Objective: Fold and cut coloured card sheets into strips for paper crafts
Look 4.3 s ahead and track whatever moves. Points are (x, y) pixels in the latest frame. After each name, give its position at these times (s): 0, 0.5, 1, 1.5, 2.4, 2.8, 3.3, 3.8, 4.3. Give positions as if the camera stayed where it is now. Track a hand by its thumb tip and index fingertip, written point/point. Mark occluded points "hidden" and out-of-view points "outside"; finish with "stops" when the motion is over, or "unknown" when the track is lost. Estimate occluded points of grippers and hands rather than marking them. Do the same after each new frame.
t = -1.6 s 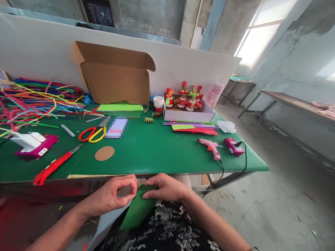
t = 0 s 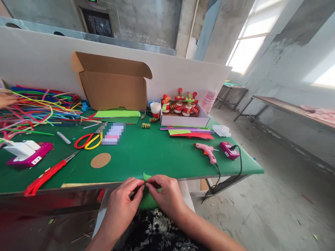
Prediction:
dark green card sheet: (148, 195) (149, 195) (149, 195) (149, 195) (149, 195) (149, 194) (146, 190) (147, 186) (149, 190)
left hand: (143, 185)/(147, 187) (146, 185)/(150, 189) (146, 185)/(150, 187) (145, 184)/(149, 186) (146, 183)/(149, 186) (147, 183)/(148, 186) (140, 177)/(137, 178) (140, 175)/(137, 174) (145, 176)/(140, 177)
right hand: (146, 184)/(142, 185) (149, 185)/(145, 188) (151, 184)/(146, 188) (150, 182)/(148, 186) (149, 182)/(147, 185) (153, 177)/(153, 180) (183, 181)/(184, 187) (178, 178)/(174, 181) (155, 162)/(153, 170)

